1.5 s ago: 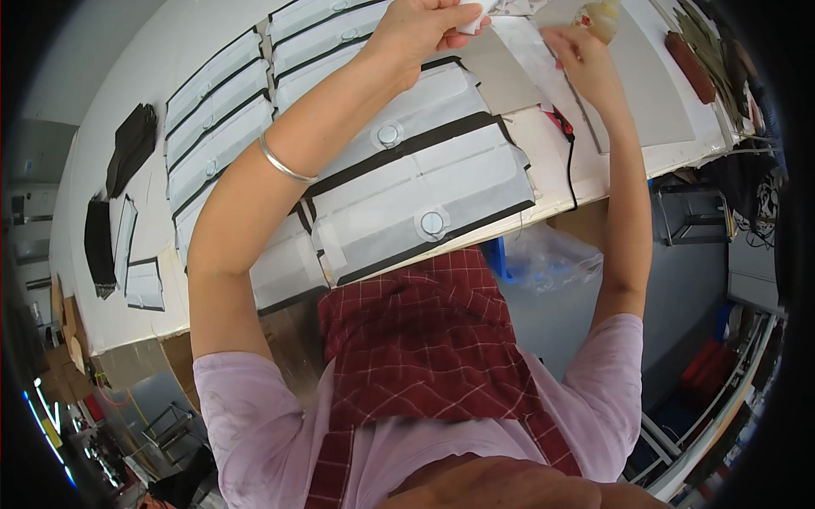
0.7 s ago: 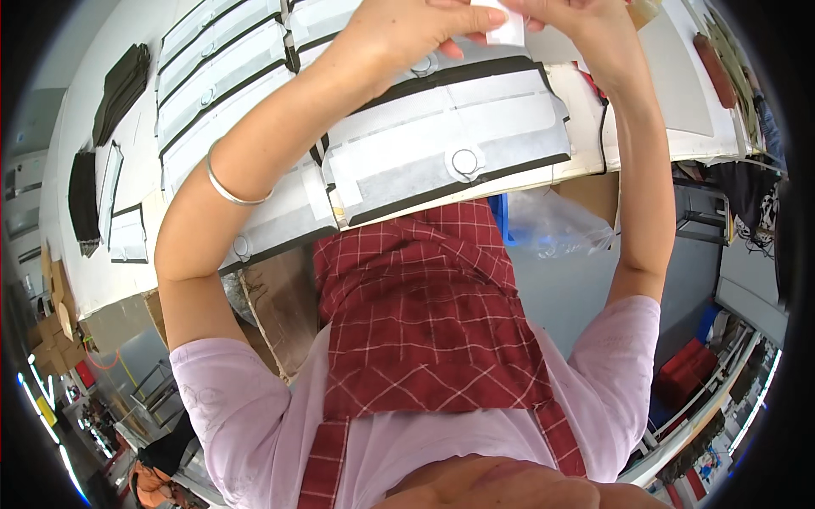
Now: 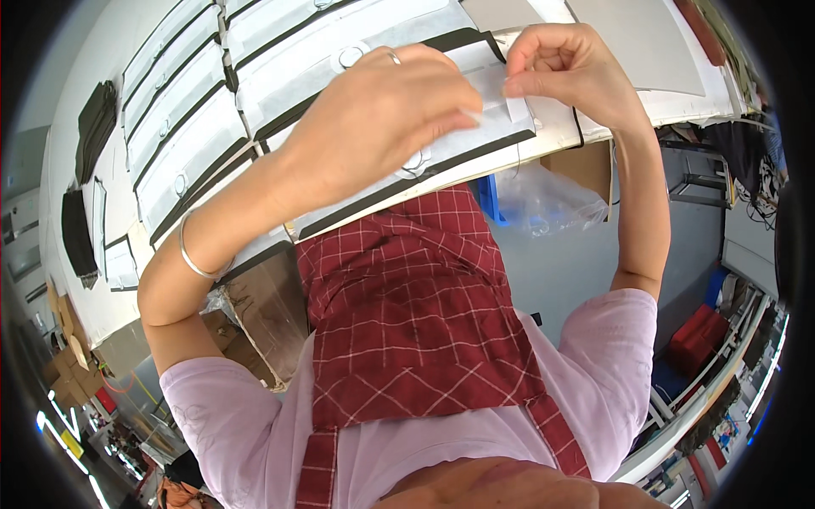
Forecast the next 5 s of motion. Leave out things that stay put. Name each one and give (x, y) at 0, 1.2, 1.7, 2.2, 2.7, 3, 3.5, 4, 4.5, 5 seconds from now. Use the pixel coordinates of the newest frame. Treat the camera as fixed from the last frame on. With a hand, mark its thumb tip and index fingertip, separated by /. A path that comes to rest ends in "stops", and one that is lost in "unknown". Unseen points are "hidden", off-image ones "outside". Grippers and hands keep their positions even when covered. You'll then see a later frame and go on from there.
small stack of white tape strips: (471, 115) (503, 170) (501, 129) (480, 45) (442, 41) (428, 46) (455, 64) (442, 29) outside outside
white tape strip: (516, 106) (514, 102) (513, 96) (511, 88) stops
white tape strip: hidden hidden hidden hidden (492, 52) (471, 25) (454, 2) (456, 3) outside outside
left hand: (448, 122)/(464, 109) (466, 160)/(465, 151) (474, 129)/(464, 121) (480, 72)/(465, 78) (440, 56)/(431, 69) (411, 54)/(406, 44) (432, 65)/(433, 59) (439, 72)/(437, 64) (429, 14)/(431, 15) outside
right hand: (510, 89)/(518, 81) (498, 68)/(498, 44) (541, 86)/(518, 76) (496, 67)/(503, 45) (501, 44)/(500, 35) (469, 17)/(471, 13) outside (445, 2)/outside outside outside

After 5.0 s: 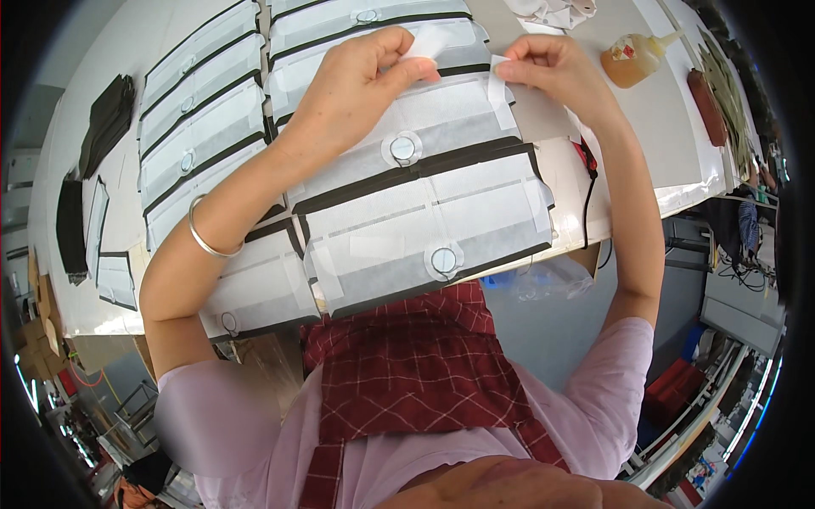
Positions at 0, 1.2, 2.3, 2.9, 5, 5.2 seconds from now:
white tape strip: (497, 80) (476, 44) (508, 100) stops
white tape strip: hidden hidden (466, 11) (468, 15) (487, 46) (487, 46)
left hand: (431, 67)/(417, 76) (463, 84)/(473, 59) (438, 31)/(449, 21) (450, 41)/(472, 26) (438, 6)/(436, 6) (451, 25)/(458, 12)
right hand: (496, 68)/(508, 73) (473, 18)/(482, 22) (462, 4)/(471, 9) (462, 5)/(468, 12) outside outside

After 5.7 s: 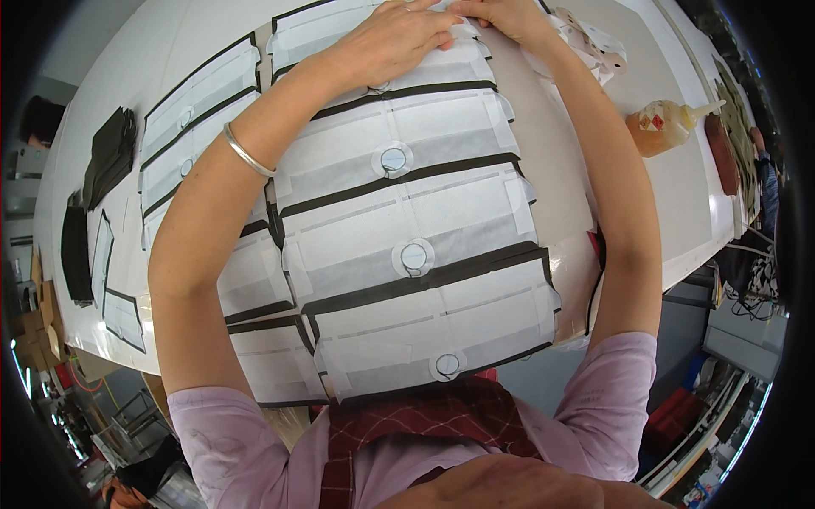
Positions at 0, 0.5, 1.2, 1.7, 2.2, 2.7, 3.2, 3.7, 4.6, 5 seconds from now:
white panel with black edges and round snap: (158, 219) (158, 219) (158, 219) (158, 219) (158, 219) (158, 219) (158, 219) (164, 208) (86, 395) (89, 408)
white panel with black edges and round snap: (189, 150) (189, 150) (189, 150) (189, 150) (189, 150) (189, 150) (207, 118) (190, 110) (160, 139) (159, 138)
white panel with black edges and round snap: (195, 101) (195, 101) (195, 101) (195, 101) (176, 84) (217, 54) (203, 76) (197, 59) (203, 83) (204, 83)
left hand: (445, 42)/(451, 27) outside (412, 3)/outside outside (142, 147)/(140, 139) (174, 152)/(159, 143) (179, 158)/(155, 142) (178, 189)/(157, 166) (65, 399)/(55, 410) (70, 403)/(56, 414)
right hand: (452, 5)/(461, 5) outside (600, 144)/(603, 136) (632, 116)/(630, 110) (238, 55)/(238, 38) (216, 55)/(212, 23) (196, 78)/(201, 64) (198, 55)/(201, 27) (185, 100)/(200, 76) (188, 97)/(200, 37)

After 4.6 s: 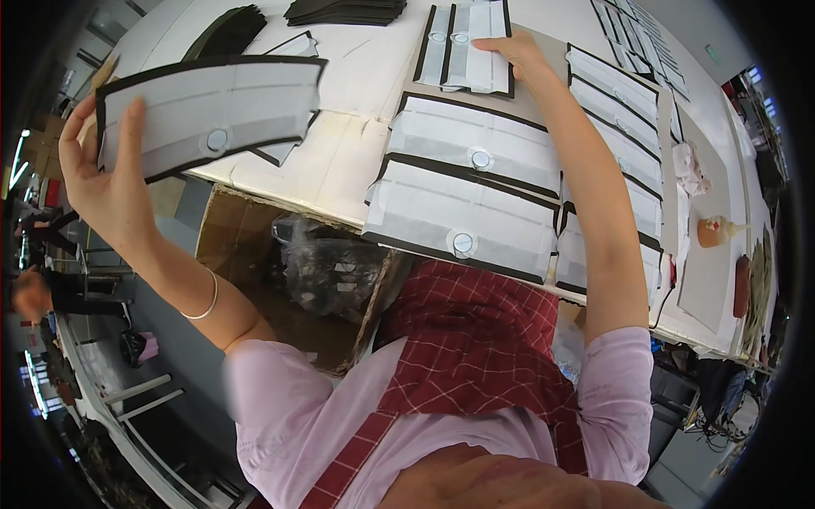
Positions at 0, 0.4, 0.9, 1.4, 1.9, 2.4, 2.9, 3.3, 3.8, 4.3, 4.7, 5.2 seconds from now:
white panel with black edges and round snap: (611, 79) (611, 79) (611, 79) (611, 79) (611, 79) (611, 79) (611, 79) (611, 79) (611, 79) (610, 84) (620, 82) (540, 58)
white panel with black edges and round snap: (210, 112) (221, 116) (497, 40) (506, 59) (508, 61) (538, 48) (531, 56) (510, 54) (499, 35) stops
white panel with black edges and round snap: (481, 46) (484, 47) (467, 28) (467, 28) (467, 28) (472, 59) (469, 62) (466, 51) (487, 38) stops
left hand: (140, 96)/(101, 93) (155, 98)/(111, 84) outside (485, 78)/(472, 47) (471, 57)/(465, 45) (470, 21)/(468, 9) (477, 19)/(473, 15) (472, 24)/(466, 11) (489, 90)/(483, 58) (479, 51)/(470, 30) (424, 23)/(421, 18) (472, 41)/(465, 28)
right hand: (473, 44)/(483, 40) (476, 44)/(511, 20) (493, 7)/(499, 1) (504, 50)/(512, 46) (508, 46)/(518, 40) (537, 30)/(548, 21) (527, 42)/(539, 33) (503, 50)/(520, 37) (597, 68)/(601, 50) (607, 85)/(614, 69) (630, 73)/(635, 59) (547, 51)/(553, 41)

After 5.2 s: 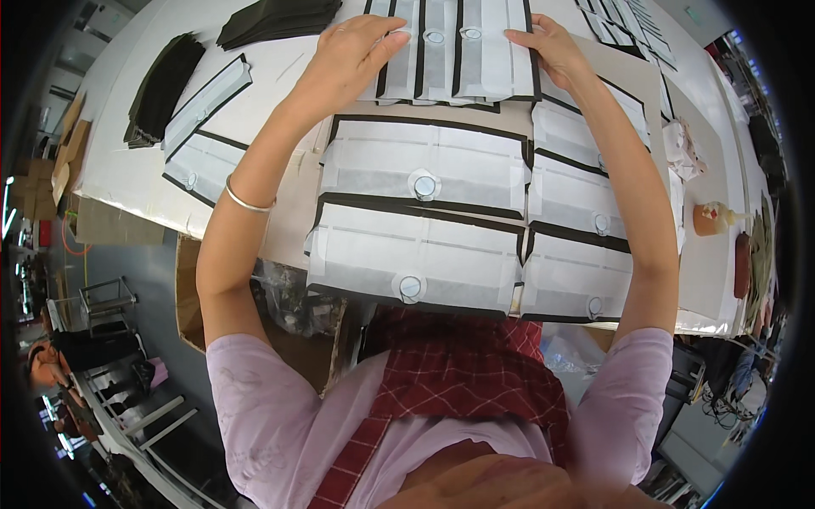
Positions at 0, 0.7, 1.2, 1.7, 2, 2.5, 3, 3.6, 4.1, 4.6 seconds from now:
white panel with black edges and round snap: (579, 199) (579, 199) (579, 199) (579, 199) (579, 199) (579, 199) (579, 199) (609, 197) (578, 73) (589, 93)
white panel with black edges and round snap: (567, 134) (567, 134) (567, 134) (567, 134) (567, 134) (657, 103) (553, 71) (584, 93) stops
white panel with black edges and round snap: (618, 104) (618, 104) (611, 71) (525, 58) stops
white panel with black edges and round snap: (494, 46) (478, 33) stops
left hand: (404, 42)/(399, 25) (471, 115)/(464, 79) (478, 106)/(462, 62) (489, 90)/(477, 52) (497, 108)/(483, 72) (497, 108)/(484, 71) (509, 111)/(497, 70) (519, 131)/(509, 82) (513, 134)/(505, 83) (511, 127)/(509, 80)
right hand: (505, 33)/(514, 20) (571, 58)/(575, 38) (605, 53)/(619, 48) (517, 40)/(526, 29) (568, 86)/(570, 69) (643, 72)/(647, 63) (547, 54)/(556, 45) (624, 184)/(635, 171) (579, 62)/(577, 58) (604, 266)/(609, 232)

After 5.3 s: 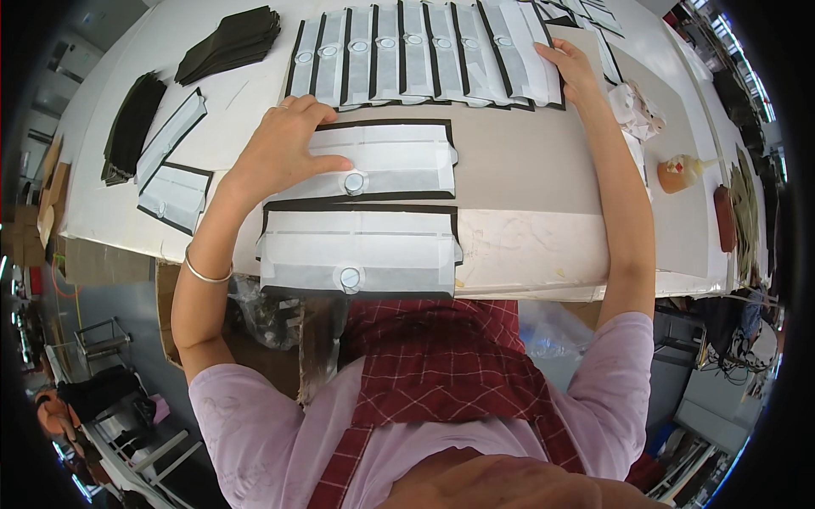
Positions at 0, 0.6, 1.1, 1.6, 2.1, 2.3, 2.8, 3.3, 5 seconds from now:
white panel with black edges and round snap: (357, 249) (357, 249) (357, 249) (357, 249) (357, 249) (357, 249) (364, 248) (383, 226) (542, 73)
white panel with black edges and round snap: (363, 159) (363, 159) (363, 159) (363, 159) (387, 150) (429, 77) (533, 50) (545, 68) (545, 68)
left hand: (344, 162)/(328, 120) (457, 75)/(457, 60) (509, 59)/(501, 58) (356, 116)/(351, 91) (364, 107)/(354, 94) (374, 83)/(380, 43) (358, 220)/(353, 191) (369, 186)/(355, 172) (513, 146)/(509, 92)
right hand: (535, 45)/(541, 41) (534, 49)/(545, 38) (518, 72)/(516, 56) (648, 172)/(650, 163) (458, 109)/(453, 77) (470, 55)/(468, 41) (546, 53)/(549, 52) (532, 61)/(542, 40) (575, 59)/(580, 50)

